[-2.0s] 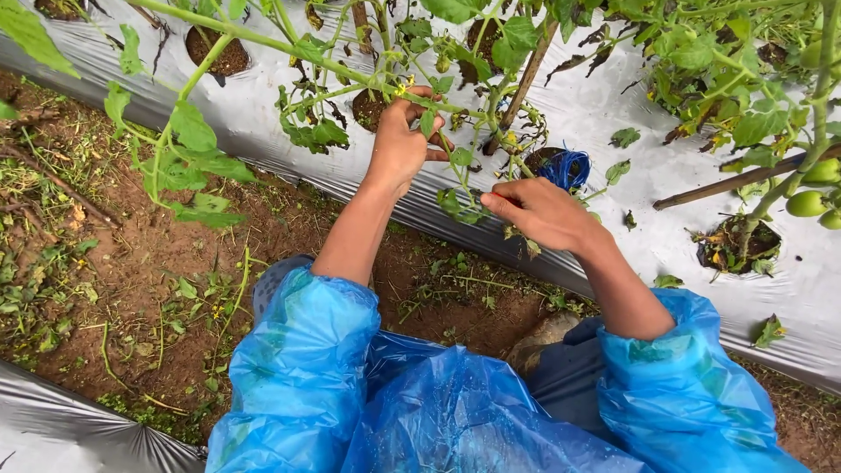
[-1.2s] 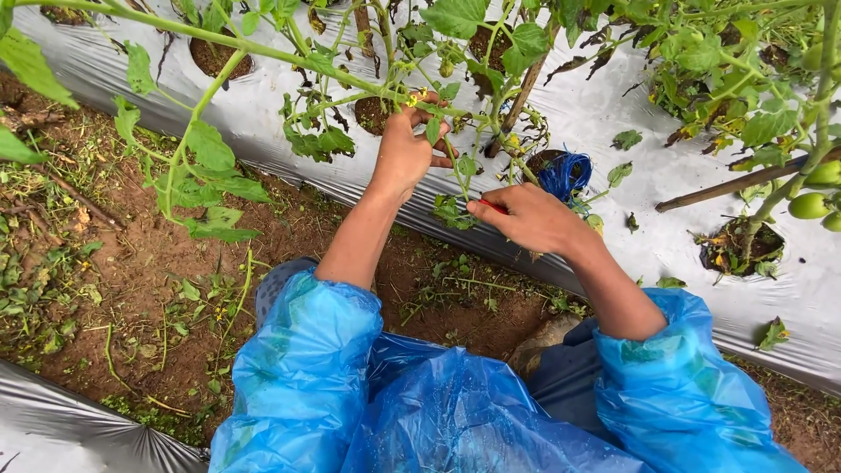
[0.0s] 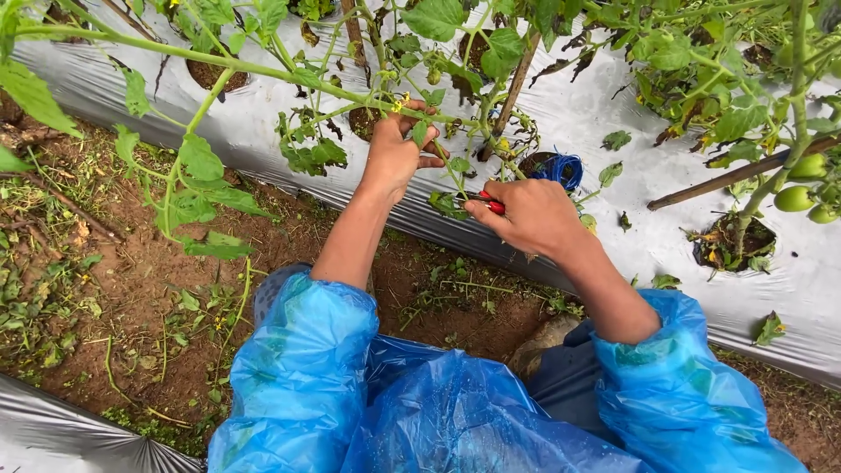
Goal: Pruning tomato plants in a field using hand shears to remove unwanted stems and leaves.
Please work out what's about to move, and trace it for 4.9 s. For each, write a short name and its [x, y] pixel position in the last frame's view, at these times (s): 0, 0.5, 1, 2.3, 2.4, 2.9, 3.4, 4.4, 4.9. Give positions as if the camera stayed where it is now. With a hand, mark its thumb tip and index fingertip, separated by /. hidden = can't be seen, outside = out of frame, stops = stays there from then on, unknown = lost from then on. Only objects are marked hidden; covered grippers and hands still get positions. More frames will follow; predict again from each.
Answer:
red-handled cutter: [490, 202] [512, 187] [487, 204] [431, 182] [437, 177] [436, 171] [423, 167] [439, 190] [449, 198]
thin leafy tomato sprig: hidden hidden hidden [374, 188] [382, 185] [403, 177] [407, 176] [397, 167] [389, 165]
left hand: [428, 128]/[431, 110] [421, 120]/[416, 98] [408, 143]/[411, 146] [373, 145]/[373, 128] [380, 138]/[379, 123] [384, 140]/[390, 126] [396, 138]/[400, 129] [380, 128]/[381, 112] [370, 112]/[373, 103]
right hand: [472, 203]/[502, 218] [488, 184]/[522, 205] [476, 216]/[489, 209] [412, 181]/[417, 181] [416, 174]/[425, 185] [413, 172]/[448, 184] [411, 166]/[448, 185] [419, 191]/[465, 213] [434, 200]/[445, 186]

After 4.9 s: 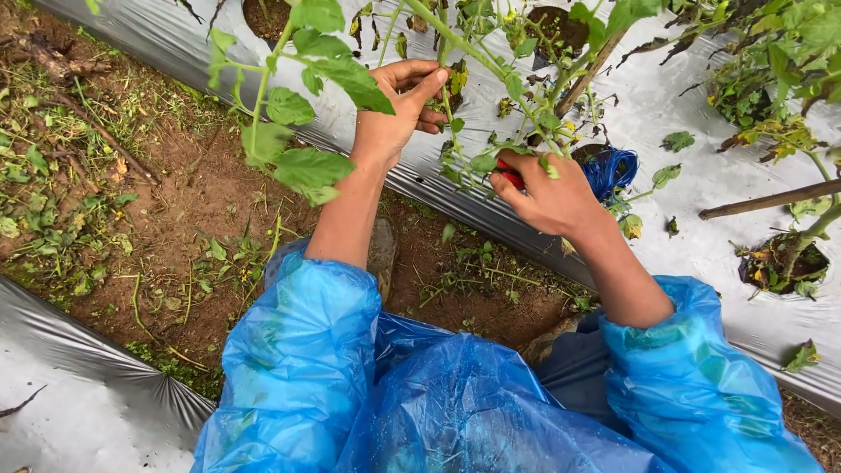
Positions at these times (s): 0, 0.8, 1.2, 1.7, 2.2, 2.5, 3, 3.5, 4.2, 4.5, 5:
red-handled cutter: [509, 176] [498, 185] [493, 190] [507, 189] [512, 188] [512, 194] [482, 157] [472, 145] [488, 176] [510, 203] [566, 203]
thin leafy tomato sprig: [453, 134] [453, 137] [453, 137] [459, 136] [459, 135] [424, 131] [455, 151] [460, 154] [412, 137] hidden hidden
left hand: [445, 74]/[446, 66] [451, 82]/[447, 68] [452, 82]/[448, 70] [449, 82]/[442, 73] [447, 83]/[439, 67] [438, 75]/[433, 60] [457, 101]/[455, 89] [465, 107]/[463, 94] [444, 79]/[441, 66] [421, 72]/[422, 53] [456, 150]/[439, 167]
right hand: [494, 176]/[503, 164] [480, 183]/[484, 170] [465, 191]/[498, 199] [481, 187]/[503, 184] [488, 185]/[510, 185] [489, 194]/[514, 192] [479, 164]/[476, 166] [469, 151]/[469, 163] [472, 181]/[488, 193] [498, 219]/[515, 215] [550, 215]/[562, 204]

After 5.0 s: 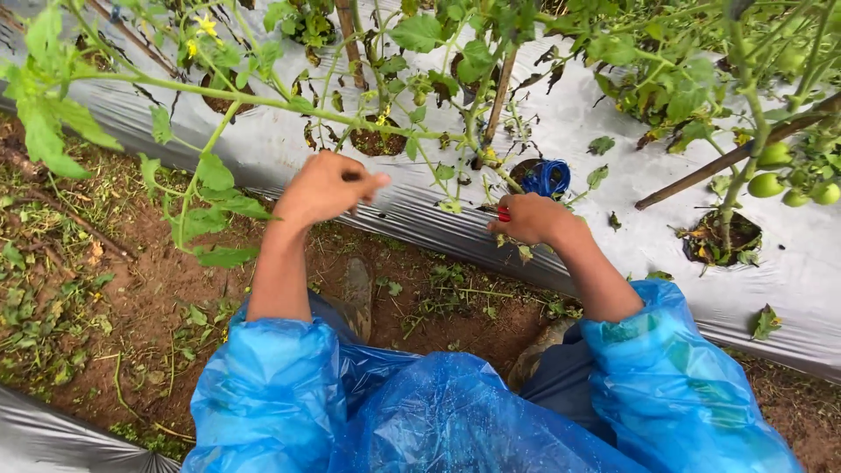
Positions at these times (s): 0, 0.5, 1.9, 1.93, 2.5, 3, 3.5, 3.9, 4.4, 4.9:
red-handled cutter: [502, 213] [519, 191] [499, 153] [502, 156] [573, 195] [613, 205] [690, 135] [643, 91] [616, 91] [623, 93]
left hand: [385, 180]/[375, 197] [444, 88]/[461, 96] [451, 150]/[460, 153] [452, 151]/[459, 144] outside [634, 11]/[637, 18] [567, 140]/[569, 132] [567, 164]/[570, 150] [573, 176]/[564, 159] [639, 21]/[620, 14]
right hand: [489, 225]/[500, 214] [506, 199]/[507, 201] [474, 151]/[491, 168] [478, 156]/[495, 172] [552, 201]/[572, 206] [587, 212]/[617, 222] [655, 135]/[657, 131] [611, 68]/[630, 96] [589, 83]/[613, 72] [606, 88]/[612, 77]

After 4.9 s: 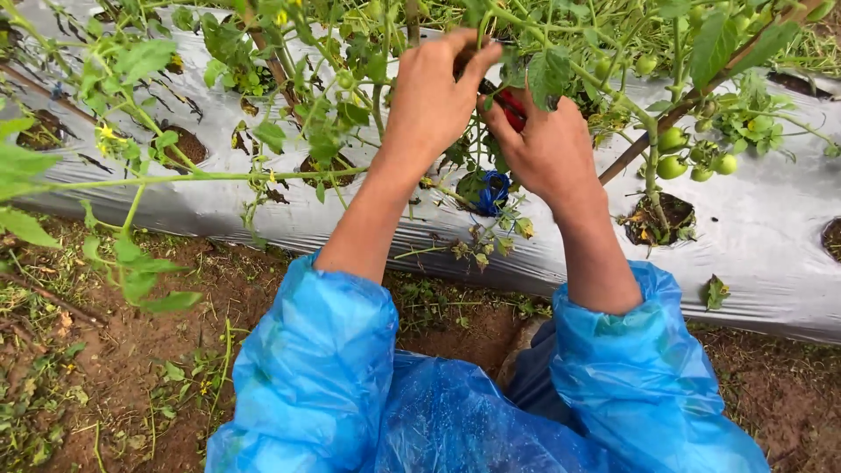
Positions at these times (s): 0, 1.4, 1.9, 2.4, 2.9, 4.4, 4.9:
red-handled cutter: [510, 109] [509, 56] [521, 55] [590, 130] [624, 156] [616, 97] [653, 122]
left hand: [500, 49]/[490, 44] [472, 62]/[471, 44] [490, 57]/[499, 62] [513, 248]/[519, 243] [635, 106]/[597, 61] [584, 61]/[581, 52] [605, 61]/[588, 17]
right hand: [491, 107]/[501, 96] [502, 63]/[508, 58] [509, 62]/[523, 72] [567, 140]/[598, 150] [605, 156]/[622, 159] [616, 107]/[627, 78] [641, 127]/[635, 133]

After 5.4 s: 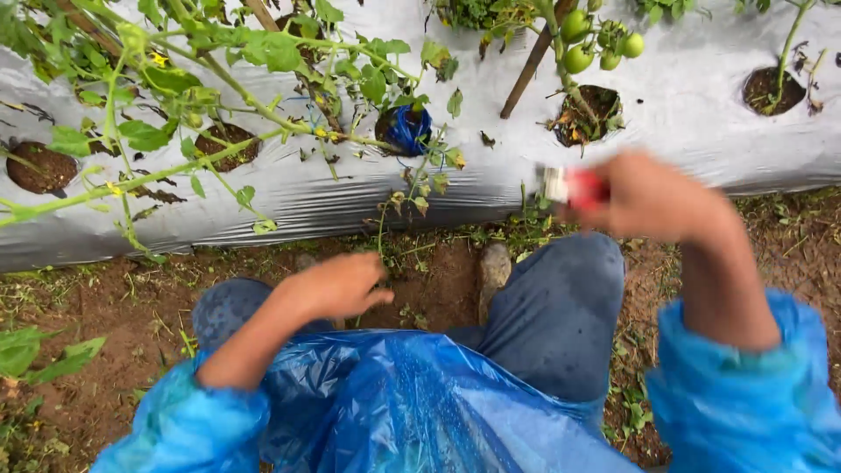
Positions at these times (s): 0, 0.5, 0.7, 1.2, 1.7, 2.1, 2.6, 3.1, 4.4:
red-handled cutter: [578, 188] [487, 366] [542, 283] [502, 200] [455, 195] [415, 134] [426, 111] [465, 96] [398, 112]
bundle of blue twine: [410, 129] [410, 129] [410, 129] [410, 129] [410, 129] [401, 123] [410, 135] [437, 117] [456, 83]
left hand: [393, 303]/[374, 294] [303, 320]/[316, 306] [283, 327]/[275, 307] [315, 207]/[309, 209] [297, 206]/[291, 218] [282, 223]/[277, 213] [246, 241]/[250, 232] [325, 87]/[361, 14] [355, 34]/[352, 20]
right hand: [571, 217]/[601, 229] [501, 387]/[495, 378] [530, 312]/[537, 309] [476, 208]/[482, 211] [437, 209]/[450, 205] [408, 150]/[413, 127] [407, 121]/[418, 122] [444, 101]/[451, 101] [397, 36]/[380, 89]

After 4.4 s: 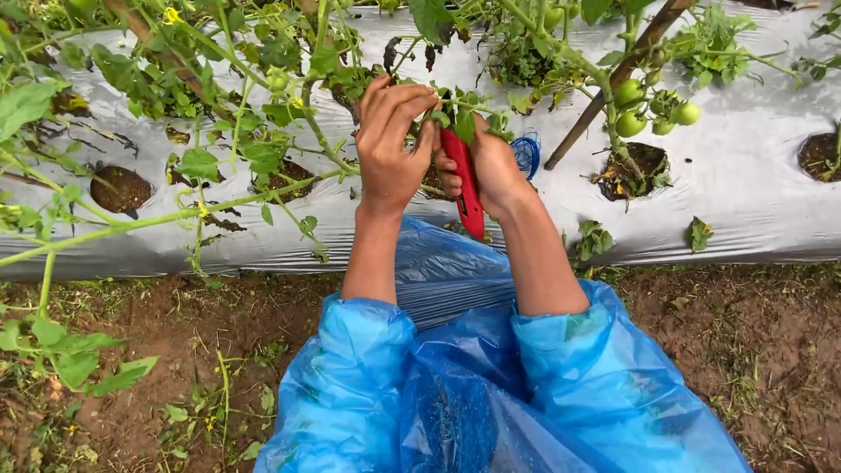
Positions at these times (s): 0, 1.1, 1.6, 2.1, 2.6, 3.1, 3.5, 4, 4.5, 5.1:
red-handled cutter: [463, 177] [463, 170] [467, 172] [457, 168] [457, 174] [465, 172] [471, 162] [514, 146] [511, 154] [508, 163]
left hand: [432, 110]/[433, 100] [376, 93]/[366, 81] [371, 84]/[366, 80] [393, 92]/[388, 86] [376, 89]/[376, 88] [389, 94]/[386, 95] [368, 86]/[369, 81] [355, 81]/[345, 69] [364, 84]/[350, 70] [357, 87]/[337, 69]
right hand: [467, 111]/[448, 156] [461, 109]/[437, 152] [451, 128]/[442, 161] [445, 115]/[438, 162] [427, 127]/[440, 168] [461, 120]/[460, 166] [464, 108]/[454, 148] [515, 101]/[487, 133] [478, 123]/[485, 167] [499, 102]/[494, 152]

